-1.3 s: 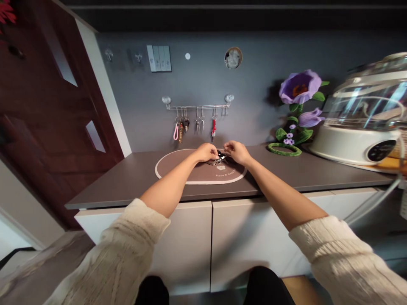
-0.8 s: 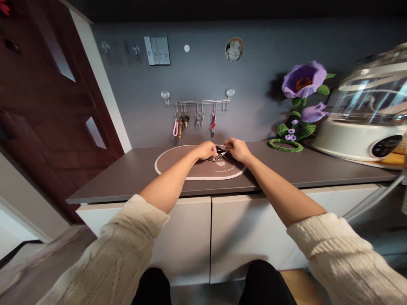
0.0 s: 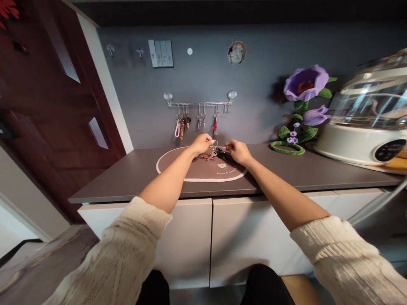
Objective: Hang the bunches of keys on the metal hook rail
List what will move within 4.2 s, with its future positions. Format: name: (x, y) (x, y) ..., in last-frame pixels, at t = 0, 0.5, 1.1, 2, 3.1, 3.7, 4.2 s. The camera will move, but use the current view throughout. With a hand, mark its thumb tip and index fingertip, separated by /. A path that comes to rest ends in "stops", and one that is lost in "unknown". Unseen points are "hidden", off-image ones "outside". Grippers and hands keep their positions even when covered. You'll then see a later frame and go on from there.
bunch of metal keys on ring: (214, 150) (214, 146) (218, 146) (220, 144) (221, 121) (222, 124) (219, 123)
left hand: (214, 141)/(212, 143) (213, 135)/(212, 137) (218, 131)/(216, 134) (218, 130)/(216, 134) (209, 135)/(209, 138) (208, 136)/(209, 139) (211, 139)/(212, 140)
right hand: (229, 148)/(224, 146) (224, 144)/(223, 143) (222, 139)/(220, 137) (222, 133)/(224, 136) (224, 113)/(224, 112) (223, 117)/(223, 119) (224, 122)/(225, 122)

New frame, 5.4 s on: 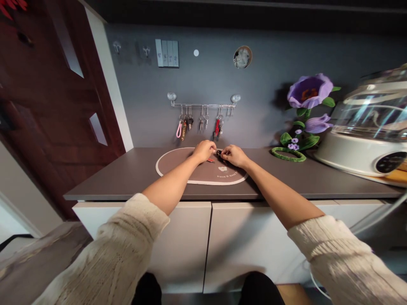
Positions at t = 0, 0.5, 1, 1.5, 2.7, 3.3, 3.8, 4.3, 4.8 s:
black key with dark leather strap: (221, 154) (222, 152) (225, 149) (223, 147) (228, 126) (228, 131) stops
left hand: (214, 151)/(216, 150) (216, 146)/(219, 146) (224, 144)/(224, 144) (224, 139)/(222, 140) (210, 139)/(211, 140) (208, 136)/(209, 137) (199, 140)/(200, 140) (198, 154)/(200, 153) (198, 159)/(200, 156)
right hand: (222, 156)/(222, 157) (225, 145)/(226, 147) (227, 138)/(227, 142) (226, 141)/(225, 142) (231, 117)/(231, 115) (229, 121)/(230, 121) (227, 125)/(229, 123) (206, 152)/(206, 153) (203, 157)/(203, 160)

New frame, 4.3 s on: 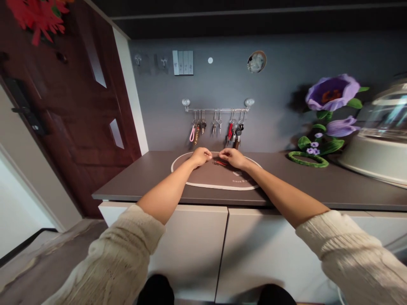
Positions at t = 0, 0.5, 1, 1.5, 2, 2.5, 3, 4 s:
key with slim orange-red tag: (219, 164) (219, 162) (222, 162) (225, 157) (236, 144) (249, 124) (248, 126) (246, 129)
left hand: (212, 159)/(213, 158) (212, 163)/(213, 160) (213, 162)/(215, 159) (218, 152)/(219, 153) (224, 153)/(226, 156) (227, 153)/(227, 157) (226, 153)/(227, 157) (214, 152)/(216, 154)
right hand: (219, 156)/(219, 157) (217, 162)/(216, 164) (220, 158)/(221, 161) (226, 150)/(226, 152) (238, 136)/(238, 139) (252, 117)/(249, 120) (251, 121)/(247, 122) (238, 146)/(235, 146)

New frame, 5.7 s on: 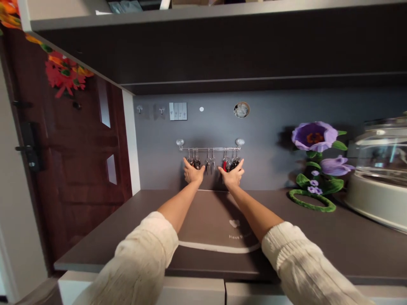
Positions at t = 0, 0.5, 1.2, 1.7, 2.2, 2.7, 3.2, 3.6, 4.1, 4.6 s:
keys with pink loop strap: hidden (187, 159) (199, 171) hidden hidden hidden hidden hidden hidden (182, 207)
keys with brown strap: hidden (190, 160) (202, 172) (183, 212) stops
key with round black head: (198, 164) (193, 159) (204, 172) (197, 212) stops
small silver keys: (211, 165) (211, 165) (211, 165) (211, 165) (212, 164) (210, 161) (213, 205) stops
keys with bright red fob: (225, 166) (232, 161) (229, 161) (237, 212) stops
bunch of metal keys on ring: (230, 165) (235, 161) (232, 157) (234, 205) stops
black key with dark leather strap: (235, 165) (238, 161) (237, 170) (221, 200) (221, 200) (221, 200) hidden hidden hidden hidden
key with slim orange-red tag: (238, 165) (240, 160) (234, 157) hidden hidden hidden hidden hidden hidden hidden
left hand: (203, 166)/(183, 159) (194, 163)/(187, 153) (205, 178)/(204, 166) (199, 195)/(200, 194) (199, 197)/(199, 197) (195, 194)/(196, 195) (199, 197)/(196, 196) (184, 181)/(179, 204) (180, 184)/(177, 207) (190, 181)/(187, 189)
right hand: (220, 167)/(243, 160) (233, 162)/(239, 154) (228, 161)/(229, 157) (228, 186)/(226, 183) (209, 166)/(210, 166) (210, 164)/(211, 164) (214, 202)/(214, 201) (228, 179)/(233, 205) (233, 185)/(233, 209) (218, 181)/(217, 196)

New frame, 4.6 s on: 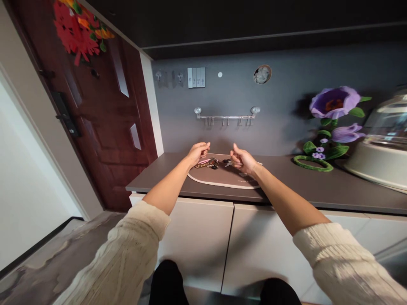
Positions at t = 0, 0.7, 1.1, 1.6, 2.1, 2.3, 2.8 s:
keys with brown strap: (205, 165) (205, 165) (205, 165) (215, 160) (215, 162) (215, 162) (212, 159)
left hand: (211, 143)/(207, 150) (212, 157)/(213, 159) (212, 157)/(212, 159) (214, 155)/(215, 155) (219, 153)/(219, 155) (219, 153)/(218, 155) (216, 149)/(214, 151)
right hand: (235, 143)/(233, 155) (219, 159)/(219, 160) (218, 163)/(219, 165) (220, 154)/(220, 156) (221, 149)/(219, 152) stops

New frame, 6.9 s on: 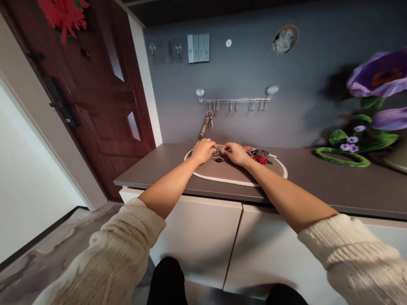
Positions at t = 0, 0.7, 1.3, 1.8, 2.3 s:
keys with pink loop strap: (215, 153) (218, 148) (215, 149) (217, 147) (220, 134)
left hand: (215, 149)/(216, 150) (216, 141)/(217, 141) (218, 138)/(219, 140) (218, 136)/(219, 136) (206, 133)/(208, 134)
right hand: (223, 151)/(222, 153) (222, 141)/(223, 144) (221, 138)/(222, 140) (222, 135)/(223, 138) (222, 122)/(224, 125)

